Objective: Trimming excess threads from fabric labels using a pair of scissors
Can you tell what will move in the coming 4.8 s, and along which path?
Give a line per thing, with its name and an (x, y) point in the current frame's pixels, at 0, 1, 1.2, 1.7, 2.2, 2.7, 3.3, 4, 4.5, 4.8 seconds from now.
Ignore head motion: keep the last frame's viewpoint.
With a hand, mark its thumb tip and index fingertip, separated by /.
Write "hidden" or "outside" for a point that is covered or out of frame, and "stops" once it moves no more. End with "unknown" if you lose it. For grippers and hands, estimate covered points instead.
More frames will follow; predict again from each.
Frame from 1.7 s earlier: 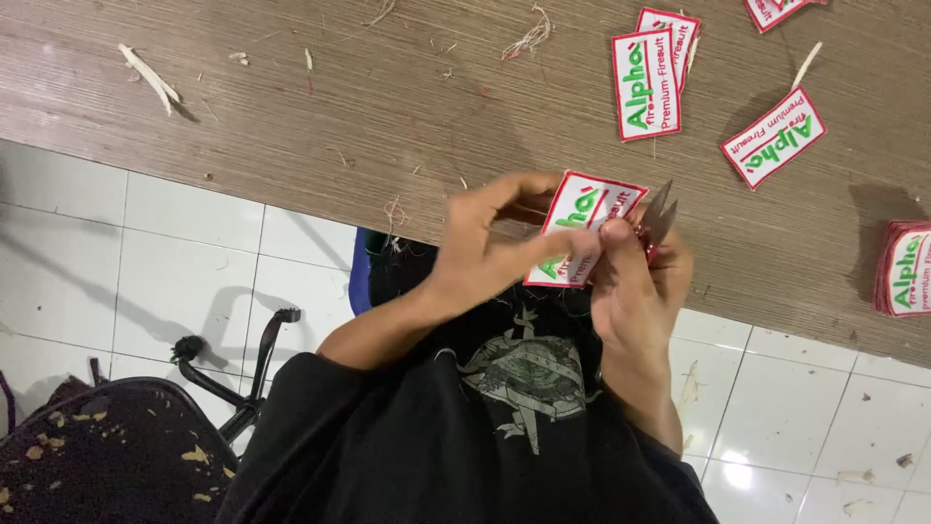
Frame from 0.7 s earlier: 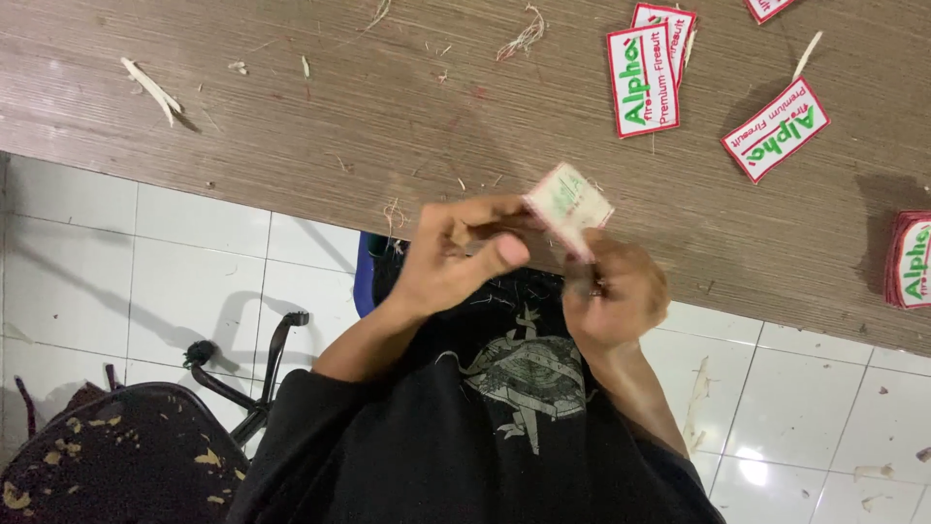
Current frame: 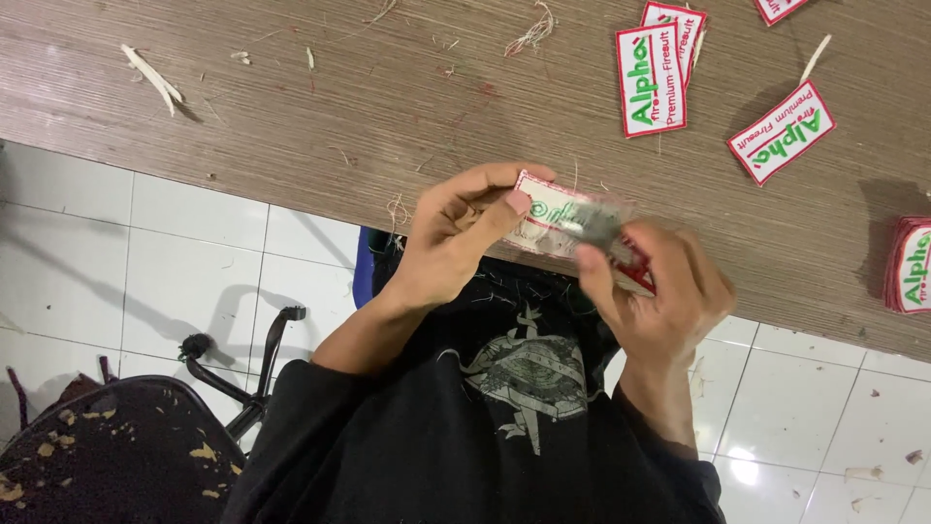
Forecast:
white Alpha fabric label with red border: (570, 221) (601, 216) (599, 221) (608, 211) (602, 192) (590, 198) (563, 163) (577, 188) (578, 199) (577, 200)
red-handled thread snips: (617, 247) (681, 235) (659, 240) (694, 238) (680, 229) (663, 229) (674, 202) (607, 212) (645, 227) (660, 215)
left hand: (520, 194)/(538, 168) (562, 228)/(563, 208) (576, 227)/(577, 191) (527, 207)/(535, 202) (512, 247)/(524, 252) (530, 202)/(535, 193) (532, 189)/(509, 120) (549, 203)/(537, 125) (545, 211)/(550, 189) (522, 173)/(526, 165)
right hand: (577, 237)/(622, 231) (641, 232)/(637, 221) (616, 241)/(610, 221) (661, 228)/(656, 233) (652, 220)/(646, 219) (631, 210)/(626, 210) (684, 211)/(683, 179) (598, 210)/(615, 199) (595, 204)/(612, 194) (600, 188)/(604, 204)

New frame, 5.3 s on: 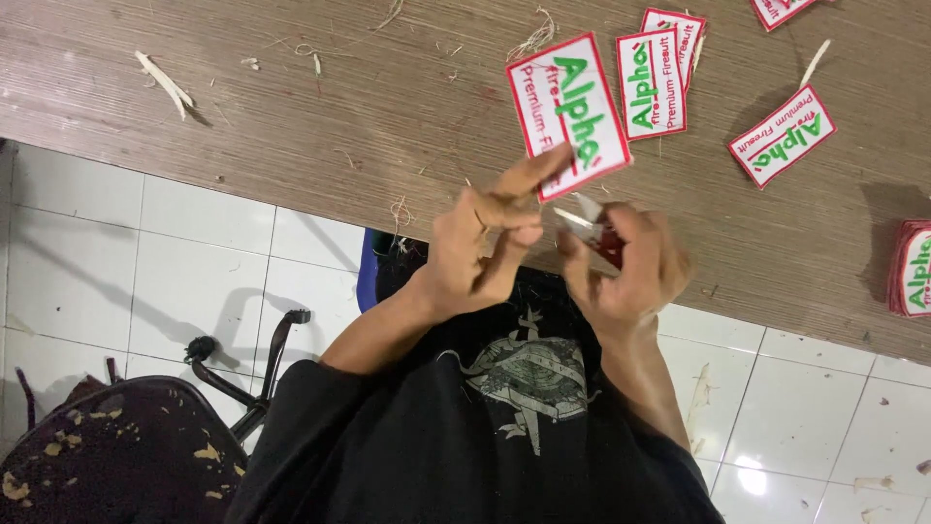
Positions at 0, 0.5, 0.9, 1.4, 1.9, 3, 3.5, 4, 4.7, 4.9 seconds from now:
white Alpha fabric label with red border: (569, 116) (589, 141) (624, 183) (630, 184) (637, 189) (556, 117) (562, 121) (567, 123) (568, 125) (584, 145)
red-handled thread snips: (599, 237) (603, 240) (679, 215) (691, 197) (690, 210) (619, 228) (622, 227) (621, 234) (730, 275) (627, 259)
left hand: (535, 212)/(537, 214) (548, 235)/(554, 226) (446, 165)/(475, 194) (594, 237)/(598, 191) (589, 234)/(597, 200) (558, 185)/(558, 160) (559, 192)/(568, 170) (559, 194)/(567, 166) (554, 191)/(565, 169) (573, 205)/(582, 181)
right hand: (571, 233)/(608, 214) (582, 228)/(602, 225) (645, 183)/(651, 204) (653, 173)/(642, 219) (648, 183)/(645, 218) (596, 216)/(626, 215) (594, 215)/(635, 213) (592, 225)/(632, 215) (678, 269)/(649, 268) (593, 220)/(607, 194)

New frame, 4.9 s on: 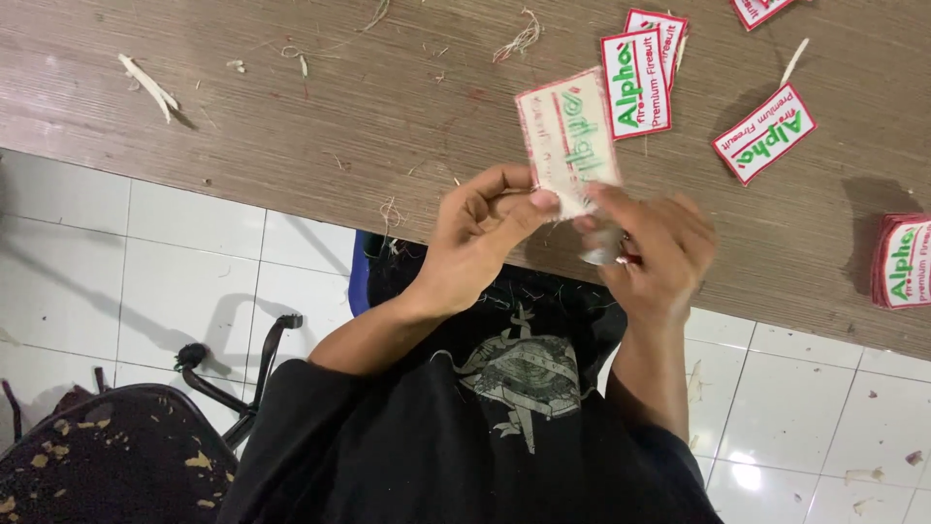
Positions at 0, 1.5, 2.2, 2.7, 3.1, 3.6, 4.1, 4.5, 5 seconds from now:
white Alpha fabric label with red border: (569, 143) (595, 210) (594, 194) (579, 189) (584, 205) (590, 203) (624, 189) (602, 186) (587, 178)
red-handled thread snips: (614, 255) (704, 202) (700, 199) (673, 199) (663, 222) (665, 225) (703, 210) (675, 212) (637, 205)
left hand: (558, 202)/(567, 178) (541, 254)/(547, 257) (559, 230)/(535, 150) (528, 197)/(535, 177) (525, 198)/(537, 184) (429, 149)/(407, 87) (467, 150)/(486, 155) (537, 186)/(530, 178) (570, 209)/(579, 175)
right hand: (579, 217)/(593, 191) (662, 177)/(649, 190) (660, 177)/(647, 182) (639, 185)/(624, 192) (610, 218)/(621, 226) (622, 203)/(620, 246) (661, 188)/(661, 222) (632, 183)/(634, 228) (604, 192)/(593, 229)

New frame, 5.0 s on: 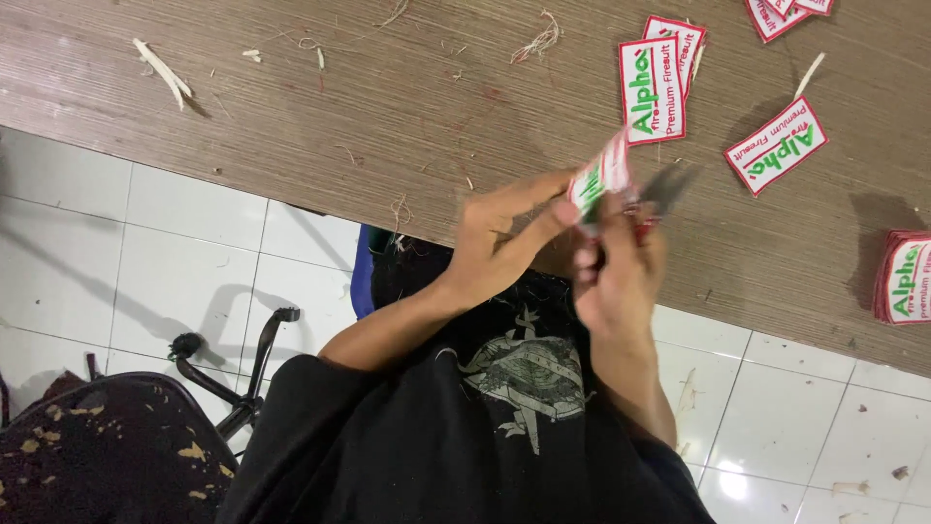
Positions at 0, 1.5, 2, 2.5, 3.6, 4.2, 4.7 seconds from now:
white Alpha fabric label with red border: (601, 179) (504, 204) (503, 202) (514, 203) (528, 199) (549, 215) (558, 212)
red-handled thread snips: (649, 208) (595, 233) (605, 226) (652, 255) (611, 238) (726, 221) (730, 254)
left hand: (584, 210)/(594, 176) (573, 216)/(547, 237) (575, 218)/(547, 237) (520, 218)/(538, 210) (557, 222)/(552, 183) (573, 241)/(560, 175) (555, 242)/(564, 213)
right hand: (616, 194)/(604, 231) (593, 232)/(589, 252) (611, 226)/(604, 253) (584, 240)/(628, 228) (579, 225)/(611, 222) (707, 186)/(678, 193) (678, 205)/(689, 222)

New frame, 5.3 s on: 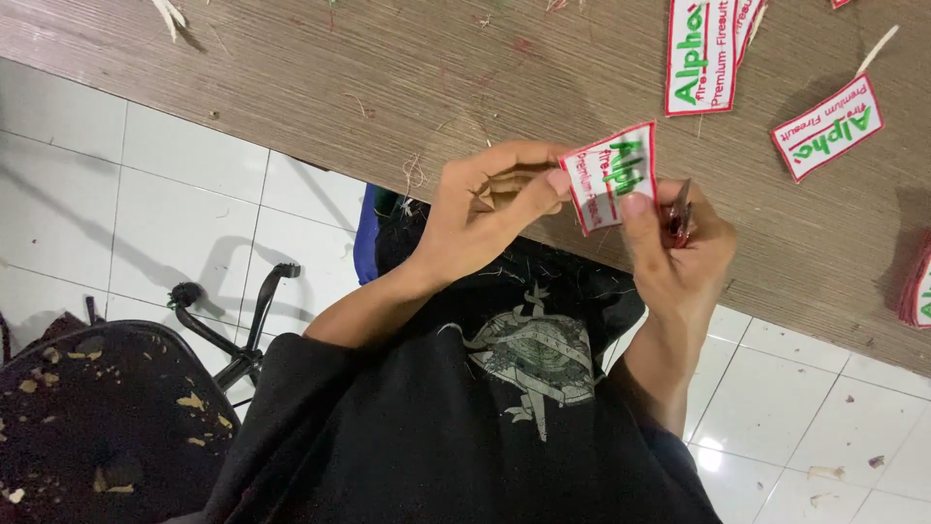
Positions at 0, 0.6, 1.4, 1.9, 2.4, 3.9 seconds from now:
white Alpha fabric label with red border: (610, 178) (587, 187) (585, 186) (591, 201) (594, 200) (619, 206)
red-handled thread snips: (679, 220) (741, 206) (642, 212) (649, 213) (661, 234) (633, 228)
left hand: (565, 181)/(575, 154) (564, 179)/(569, 137) (570, 179)/(579, 156) (591, 181)/(597, 163) (587, 175)/(586, 156) (579, 190)/(607, 167)
right hand: (639, 192)/(641, 199) (700, 212)/(694, 192) (618, 202)/(658, 194) (620, 204)/(664, 199) (632, 215)/(673, 220) (604, 214)/(651, 214)

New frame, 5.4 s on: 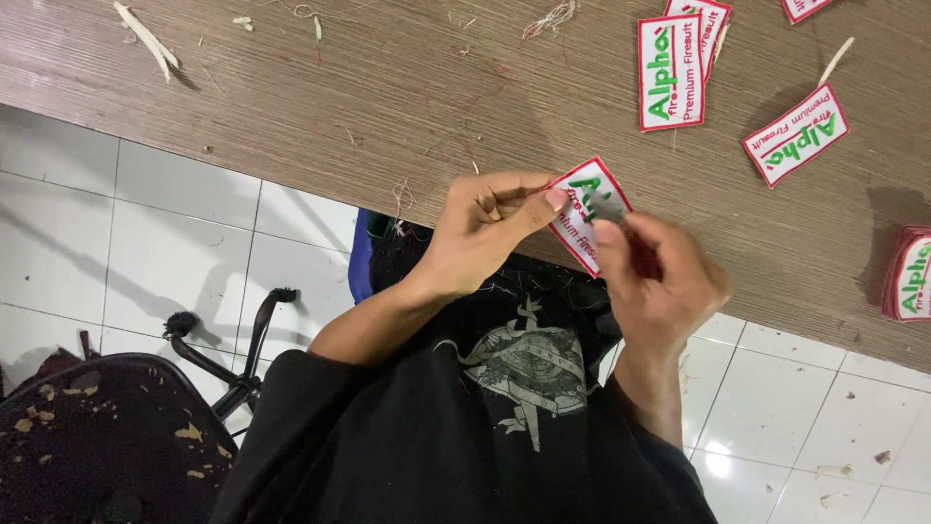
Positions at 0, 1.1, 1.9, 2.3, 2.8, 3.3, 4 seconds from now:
white Alpha fabric label with red border: (594, 218) (573, 226) (555, 257) (576, 193) (540, 193) stops
red-handled thread snips: (626, 236) (628, 233) (624, 244) (668, 221) (632, 227) stops
left hand: (571, 192)/(581, 180) (578, 205)/(568, 128) (588, 201)/(589, 210) (511, 197)/(586, 158) (574, 202)/(575, 193) (578, 204)/(568, 207) (580, 206)/(557, 227)
right hand: (601, 213)/(628, 218) (599, 226)/(646, 223) (600, 223)/(597, 232) (632, 211)/(625, 209) (611, 214)/(640, 211) (604, 213)/(638, 206) (601, 215)/(633, 211)

